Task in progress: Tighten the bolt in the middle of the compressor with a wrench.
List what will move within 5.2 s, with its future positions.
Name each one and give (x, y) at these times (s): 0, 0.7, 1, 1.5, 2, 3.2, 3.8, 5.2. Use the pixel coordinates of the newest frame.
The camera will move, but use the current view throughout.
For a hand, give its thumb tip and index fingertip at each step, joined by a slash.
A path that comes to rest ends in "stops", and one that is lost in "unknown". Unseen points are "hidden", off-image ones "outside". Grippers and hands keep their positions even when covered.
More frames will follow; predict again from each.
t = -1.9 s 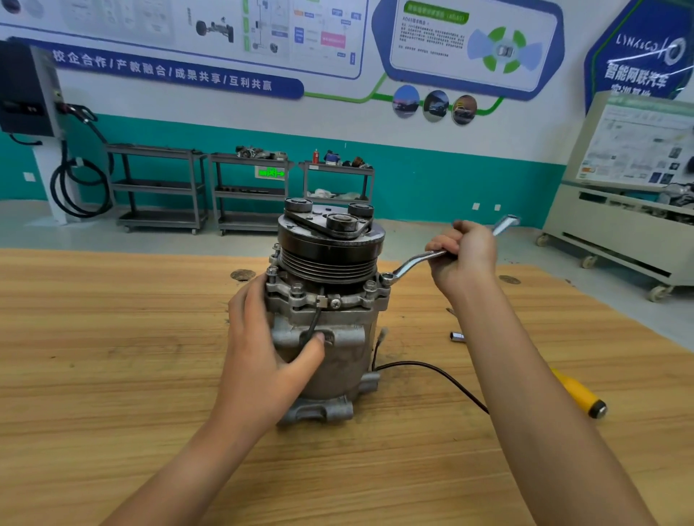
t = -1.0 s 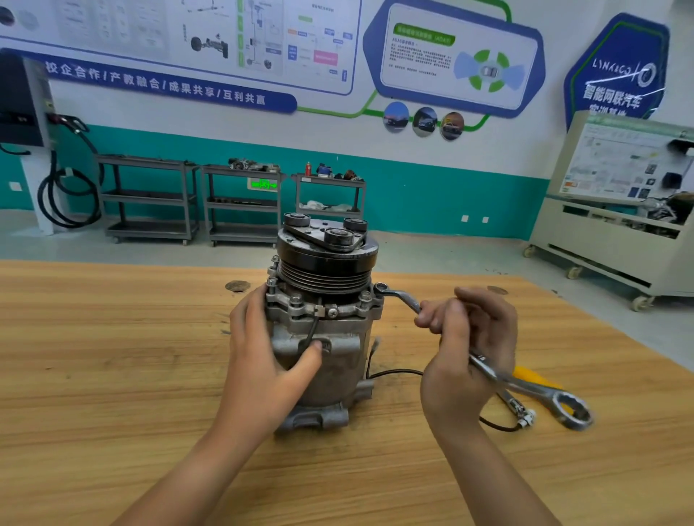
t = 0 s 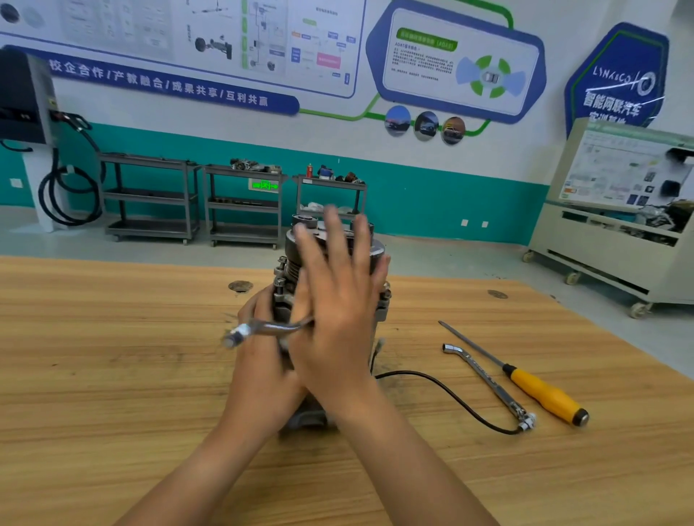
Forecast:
silver double-ended ring wrench: (304, 323) (445, 259) (420, 239) (408, 252) (405, 257) (381, 373) (496, 245) (471, 250)
left hand: (324, 332)/(294, 275) (326, 340)/(291, 278) (325, 344)/(285, 277) (327, 342)/(285, 277) (324, 341)/(288, 280) (332, 344)/(283, 271) stops
right hand: (306, 257)/(306, 219) (465, 223)/(455, 225) (408, 204)/(415, 210) (393, 233)/(395, 224) (390, 235)/(391, 227) (363, 320)/(347, 295) (533, 206)/(500, 210) (482, 217)/(478, 220)

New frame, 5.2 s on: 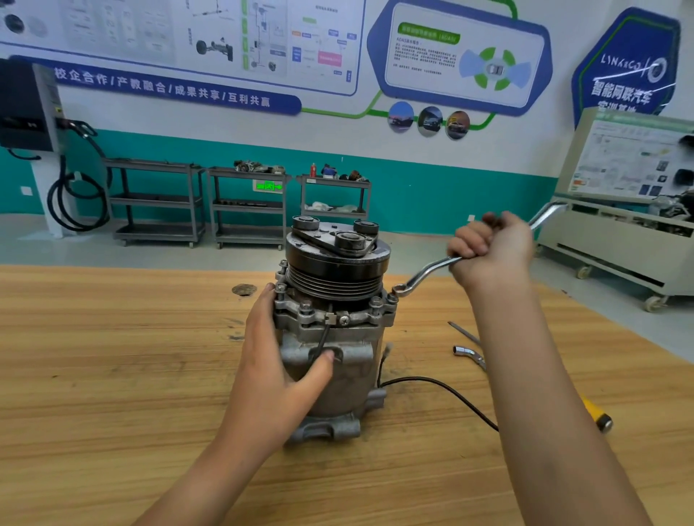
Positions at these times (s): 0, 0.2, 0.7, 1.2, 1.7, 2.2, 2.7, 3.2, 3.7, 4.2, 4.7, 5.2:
silver double-ended ring wrench: (481, 249) (457, 261) (450, 268) (503, 320) (484, 348) (549, 274) (430, 243) (430, 250) (435, 260) (486, 332) (535, 268) (436, 246)
left hand: (331, 350)/(284, 278) (328, 350)/(283, 278) (326, 353)/(283, 281) (337, 356)/(278, 278) stops
right hand: (493, 213)/(489, 217) (461, 230)/(465, 233) (450, 242)/(463, 248) (526, 282)/(509, 282) (471, 284)/(455, 260) (550, 220)/(499, 247) (417, 220)/(418, 229) (417, 225)/(425, 234) (419, 239)/(429, 246) (461, 269)/(432, 283) (512, 217)/(483, 229) (414, 223)/(417, 233)

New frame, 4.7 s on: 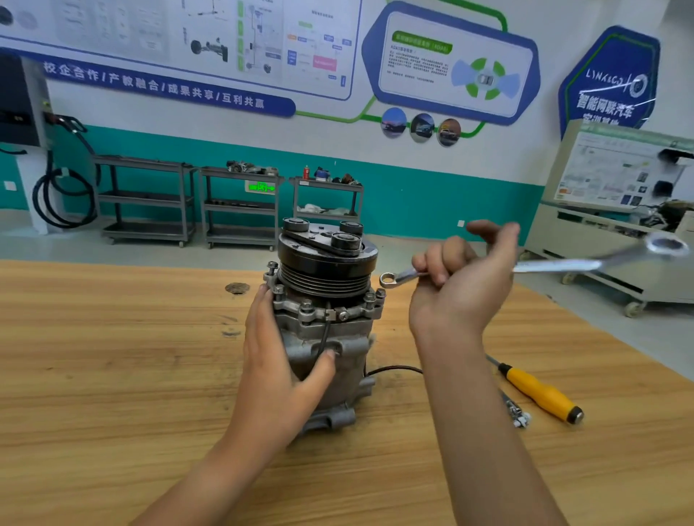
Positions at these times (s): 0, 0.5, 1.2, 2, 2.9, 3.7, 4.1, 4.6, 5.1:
silver double-ended ring wrench: (510, 268) (423, 247) (380, 365) (498, 227) (416, 253) (481, 333) (368, 405) (452, 255) (406, 257)
left hand: (330, 350)/(281, 275) (330, 350)/(274, 279) (348, 345)/(282, 280) (331, 347)/(276, 276) (329, 348)/(275, 276) (329, 347)/(280, 281) (334, 346)/(278, 278) (327, 351)/(274, 278) (330, 345)/(279, 276)
right hand: (491, 222)/(464, 231) (403, 226)/(406, 235) (368, 289)/(342, 310) (505, 187)/(467, 212) (403, 232)/(411, 237) (473, 283)/(453, 281) (374, 321)/(328, 310) (479, 219)/(444, 225) (394, 233)/(400, 237)

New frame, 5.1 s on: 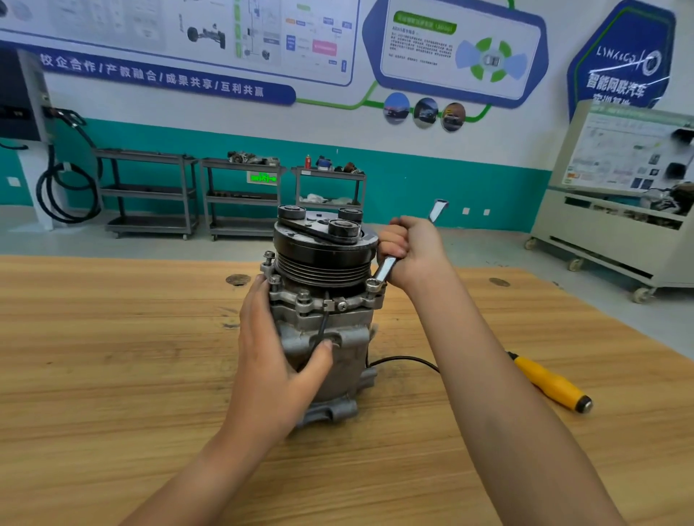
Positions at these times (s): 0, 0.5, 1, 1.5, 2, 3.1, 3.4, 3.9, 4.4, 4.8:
silver double-ended ring wrench: (408, 244) (469, 286) (485, 316) (315, 341) (274, 290) (425, 240) (466, 266) (453, 331) (471, 234) (421, 246)
left hand: (329, 336)/(274, 266) (329, 340)/(277, 268) (329, 341)/(277, 269) (332, 305)/(281, 283) (325, 325)/(295, 311) (328, 339)/(271, 267) (331, 340)/(270, 268) (331, 340)/(271, 267) (334, 338)/(274, 265) (328, 340)/(275, 266)
right hand: (395, 219)/(401, 223) (459, 250)/(458, 256) (466, 265)/(425, 269) (308, 275)/(297, 297) (273, 235)/(266, 224) (420, 213)/(416, 219) (444, 239)/(448, 246) (439, 274)/(410, 281) (511, 207)/(459, 205) (427, 210)/(414, 226)

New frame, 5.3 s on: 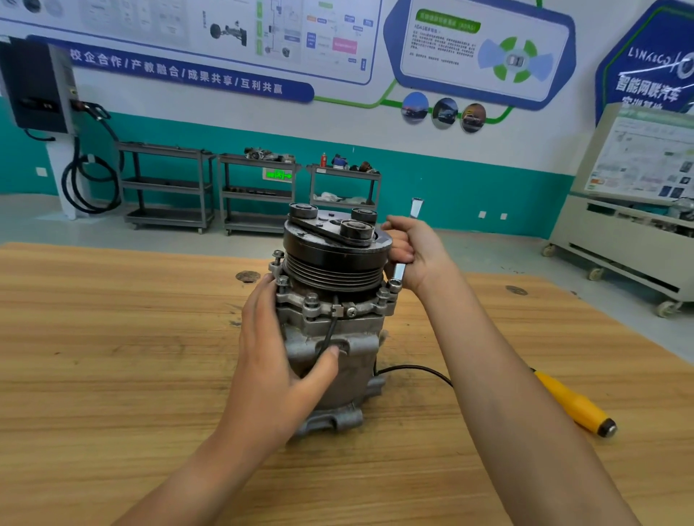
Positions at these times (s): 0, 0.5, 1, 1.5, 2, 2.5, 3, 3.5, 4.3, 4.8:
silver double-ended ring wrench: (407, 243) (451, 261) (494, 324) (550, 210) (429, 247) (492, 282) (508, 276) (526, 241) (442, 251) (486, 301)
right hand: (384, 219)/(394, 225) (432, 235)/(437, 243) (459, 255)/(436, 268) (520, 176)/(489, 180) (403, 231)/(412, 232) (447, 254)/(443, 249) (454, 234)/(438, 232) (547, 162)/(539, 151) (454, 225)/(457, 231) (513, 286)/(509, 286)

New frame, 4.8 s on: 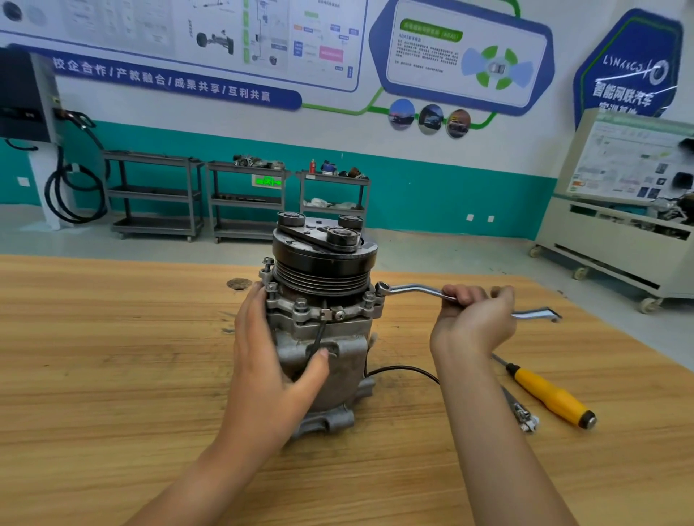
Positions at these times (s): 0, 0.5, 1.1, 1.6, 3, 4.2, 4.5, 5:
silver double-ended ring wrench: (468, 302) (444, 344) (488, 231) (412, 248) (359, 340) (445, 251) (461, 245) (430, 260)
right hand: (494, 286)/(490, 286) (432, 315)/(468, 285) (510, 200)/(481, 215) (405, 215)/(417, 233) (344, 280)/(337, 315) (443, 225)/(440, 234) (460, 218)/(455, 227) (420, 239)/(432, 246)

